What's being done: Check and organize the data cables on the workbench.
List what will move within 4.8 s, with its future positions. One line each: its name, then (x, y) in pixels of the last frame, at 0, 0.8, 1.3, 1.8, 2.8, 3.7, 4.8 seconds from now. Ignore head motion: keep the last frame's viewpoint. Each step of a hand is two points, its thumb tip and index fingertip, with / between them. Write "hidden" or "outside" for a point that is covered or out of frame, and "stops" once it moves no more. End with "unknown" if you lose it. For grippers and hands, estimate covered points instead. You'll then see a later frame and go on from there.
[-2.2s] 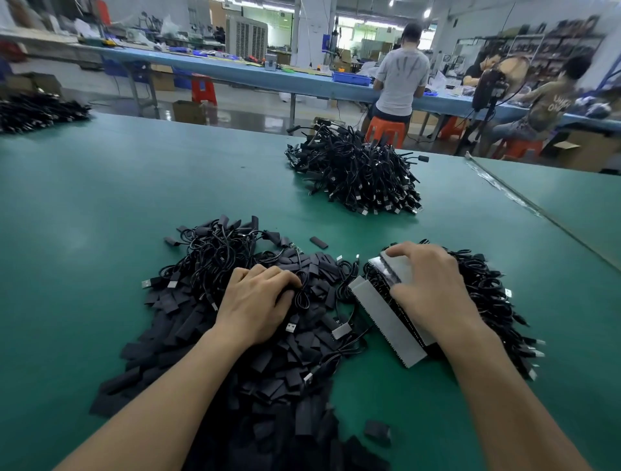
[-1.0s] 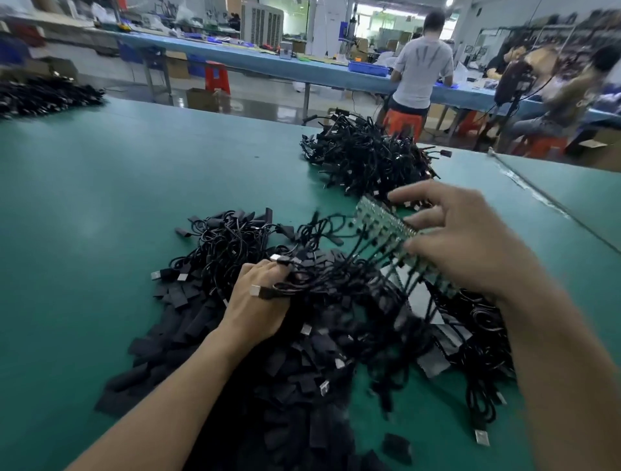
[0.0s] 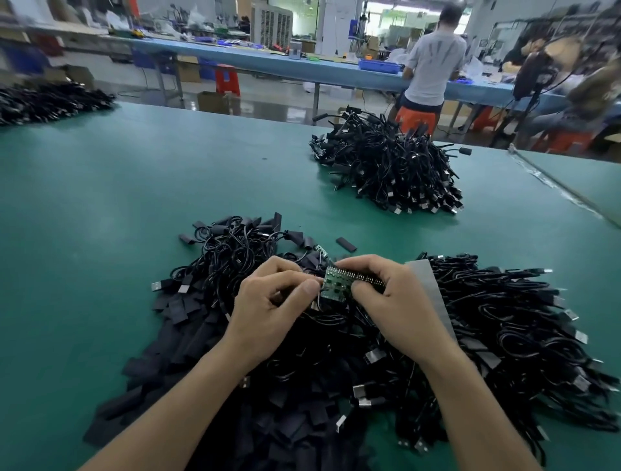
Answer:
green circuit board strip with attached black cables: (357, 285) (336, 302) (478, 245) (495, 307) stops
black USB cable with small circuit board: hidden (321, 287) (282, 272) (247, 264) (314, 305) (316, 310) (297, 282)
black protective sleeve: hidden hidden hidden hidden (332, 321) (334, 328) (341, 336)
left hand: (316, 279)/(323, 279) (333, 291)/(333, 297) (275, 231)/(290, 244) (213, 220)/(234, 212) (312, 301)/(327, 289) (321, 321)/(324, 295) (302, 286)/(303, 276)
right hand: (354, 282)/(333, 266) (328, 292)/(329, 281) (477, 244)/(471, 218) (311, 339)/(324, 302) (335, 325)/(332, 314) (319, 341)/(327, 311) (325, 340)/(325, 321)

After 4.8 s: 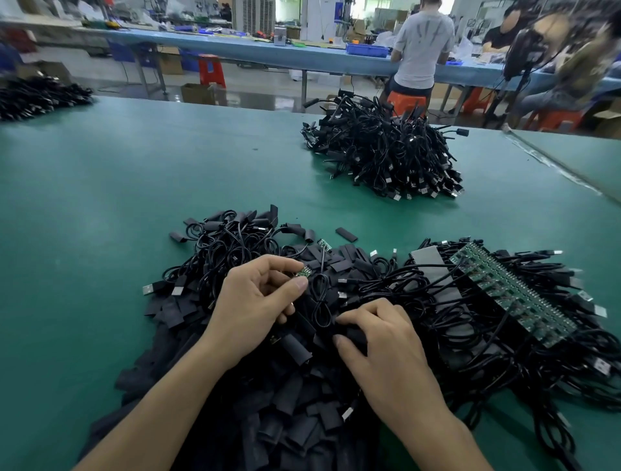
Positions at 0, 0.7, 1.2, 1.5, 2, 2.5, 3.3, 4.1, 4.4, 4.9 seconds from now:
black USB cable with small circuit board: (299, 278) (312, 297) (317, 299) (320, 300) (316, 291) (318, 298) (315, 304) (318, 319) (322, 318) (325, 321)
black protective sleeve: (347, 332) (337, 310) (332, 319) (341, 315) (338, 307) (335, 327) (337, 308) (337, 322) (341, 321) (345, 323)
left hand: (304, 281)/(304, 271) (328, 318)/(323, 279) (322, 307)/(324, 285) (326, 308)/(324, 292) (321, 298)/(320, 281) (327, 310)/(324, 290) (311, 307)/(322, 298) (315, 313)/(325, 310) (317, 320)/(321, 309) (319, 321)/(325, 313)
right hand: (331, 337)/(330, 316) (348, 315)/(340, 307) (319, 338)/(326, 308) (330, 327)/(336, 297) (335, 327)/(342, 302) (327, 336)/(328, 313) (340, 321)/(340, 304) (334, 336)/(336, 310) (339, 331)/(337, 311) (341, 332)/(337, 315)

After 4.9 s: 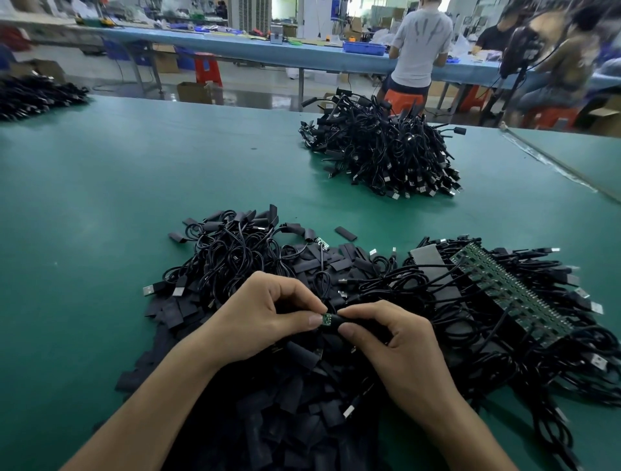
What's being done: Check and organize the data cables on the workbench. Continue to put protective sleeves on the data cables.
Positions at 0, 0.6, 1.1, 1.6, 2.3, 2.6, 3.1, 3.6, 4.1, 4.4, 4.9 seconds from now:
black USB cable with small circuit board: (325, 320) (330, 320) (331, 318) (332, 316) (329, 318) (330, 326) (328, 312) (326, 320) (328, 316) (329, 307) (332, 297)
black protective sleeve: (344, 321) (349, 322) (350, 322) (352, 320) (349, 324) (348, 329) (348, 315) (346, 321) (353, 316) (350, 300) (353, 295)
left hand: (319, 319)/(325, 312) (324, 318)/(331, 312) (326, 318)/(326, 311) (328, 316)/(328, 309) (327, 310)/(326, 313) (332, 322)/(330, 322) (323, 305)/(319, 316) (325, 317)/(325, 325) (326, 313)/(326, 324) (327, 304)/(326, 316) (338, 309)/(332, 306)
right hand: (341, 330)/(337, 313) (340, 330)/(338, 312) (340, 334)/(338, 307) (341, 333)/(345, 310) (337, 337)/(338, 313) (331, 342)/(333, 320) (342, 327)/(347, 303) (338, 324)/(342, 308) (340, 322)/(352, 288) (362, 308)/(365, 285) (369, 298)/(375, 295)

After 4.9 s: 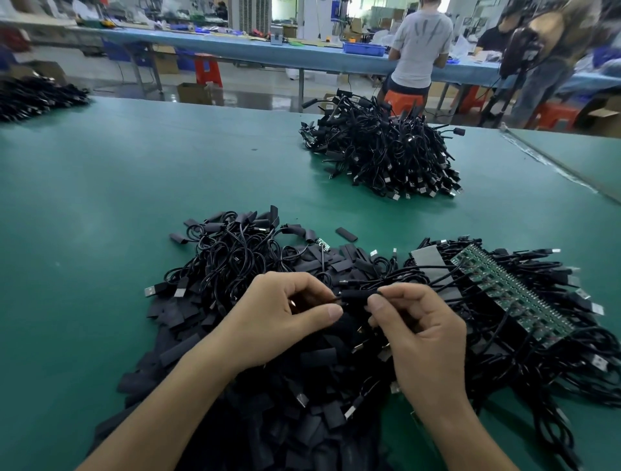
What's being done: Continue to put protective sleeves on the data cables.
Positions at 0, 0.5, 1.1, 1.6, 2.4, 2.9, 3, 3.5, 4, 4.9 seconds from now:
green circuit board strip with attached black cables: (512, 295) (512, 295) (449, 257) (387, 278) (443, 250) (463, 275) stops
black USB cable with small circuit board: (334, 298) (219, 242) hidden hidden hidden hidden hidden hidden hidden hidden
black protective sleeve: (355, 296) (218, 190) hidden hidden hidden hidden hidden hidden hidden hidden
black USB cable with small circuit board: hidden hidden hidden (344, 280) (298, 245) (271, 242) (297, 261) (313, 288) (326, 293) (323, 297)
black protective sleeve: hidden hidden hidden hidden hidden hidden hidden (333, 327) (340, 311) (349, 317)
left hand: (339, 310)/(334, 307) (256, 227)/(240, 223) (292, 266)/(274, 229) (363, 296)/(347, 289) (272, 230)/(279, 238) (260, 215)/(279, 233) (301, 245)/(311, 263) (310, 280)/(313, 293) (329, 295)/(338, 292) (336, 319)/(335, 306)
right hand: (370, 298)/(377, 295) (430, 275)/(430, 247) (416, 251)/(413, 245) (349, 279)/(350, 285) (427, 244)/(424, 215) (319, 325)/(320, 297) (323, 315)/(320, 302) (328, 331)/(345, 335) (349, 317)/(342, 305) (333, 326)/(338, 296)

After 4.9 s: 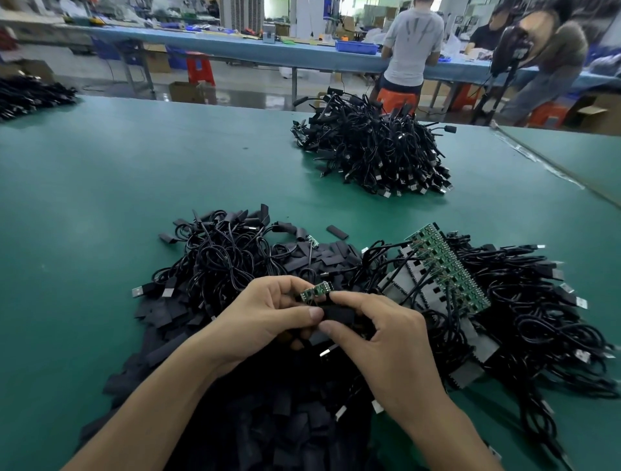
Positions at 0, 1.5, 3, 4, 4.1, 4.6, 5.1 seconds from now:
black USB cable with small circuit board: (310, 294) (289, 266) (310, 285) (313, 308) stops
black protective sleeve: (336, 314) (318, 332) (338, 301) (341, 308) stops
left hand: (323, 315)/(323, 303) (289, 266)/(294, 287) (309, 288)/(317, 308) (305, 308)/(297, 328) (307, 309)/(300, 331) (308, 306)/(328, 315) (310, 304)/(329, 314)
right hand: (319, 323)/(325, 293) (313, 347)/(323, 343) (339, 313)/(343, 290) (335, 317)/(329, 297) (337, 315)/(333, 295) (345, 310)/(340, 294) (341, 315)/(335, 298)

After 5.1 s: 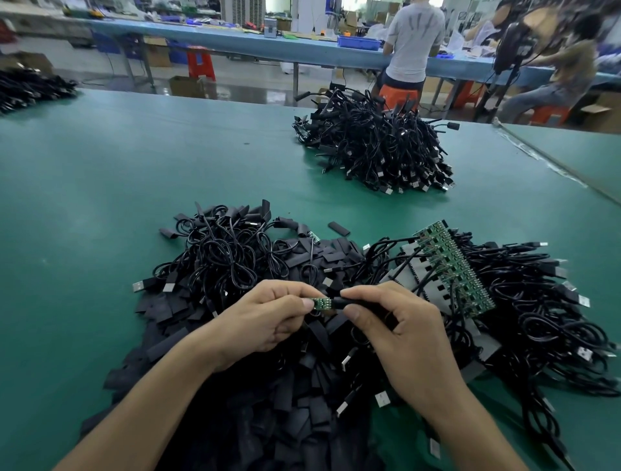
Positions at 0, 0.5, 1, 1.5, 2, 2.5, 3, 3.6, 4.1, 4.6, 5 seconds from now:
black USB cable with small circuit board: (318, 304) (317, 302) (319, 312) (316, 314) (317, 317) (320, 302) (322, 312) (321, 319) (318, 309) (323, 303) (299, 260)
black protective sleeve: (347, 303) (348, 304) (345, 314) (341, 316) (338, 320) (340, 304) (341, 313) (340, 316) (338, 301) (344, 298) (344, 233)
left hand: (314, 301)/(333, 310) (312, 298)/(332, 306) (317, 308)/(332, 318) (312, 307)/(325, 311) (320, 310)/(313, 315) (329, 308)/(316, 308) (328, 313)/(319, 321) (322, 321)/(325, 327) (321, 308)/(320, 321) (331, 306)/(330, 309) (302, 260)/(301, 279)
right hand: (345, 312)/(339, 295) (343, 317)/(340, 288) (344, 326)/(337, 303) (336, 327)/(331, 302) (327, 329)/(324, 305) (342, 313)/(342, 295) (336, 321)/(336, 301) (331, 325)/(328, 301) (345, 306)/(350, 280) (358, 296)/(360, 289) (388, 270)/(391, 253)

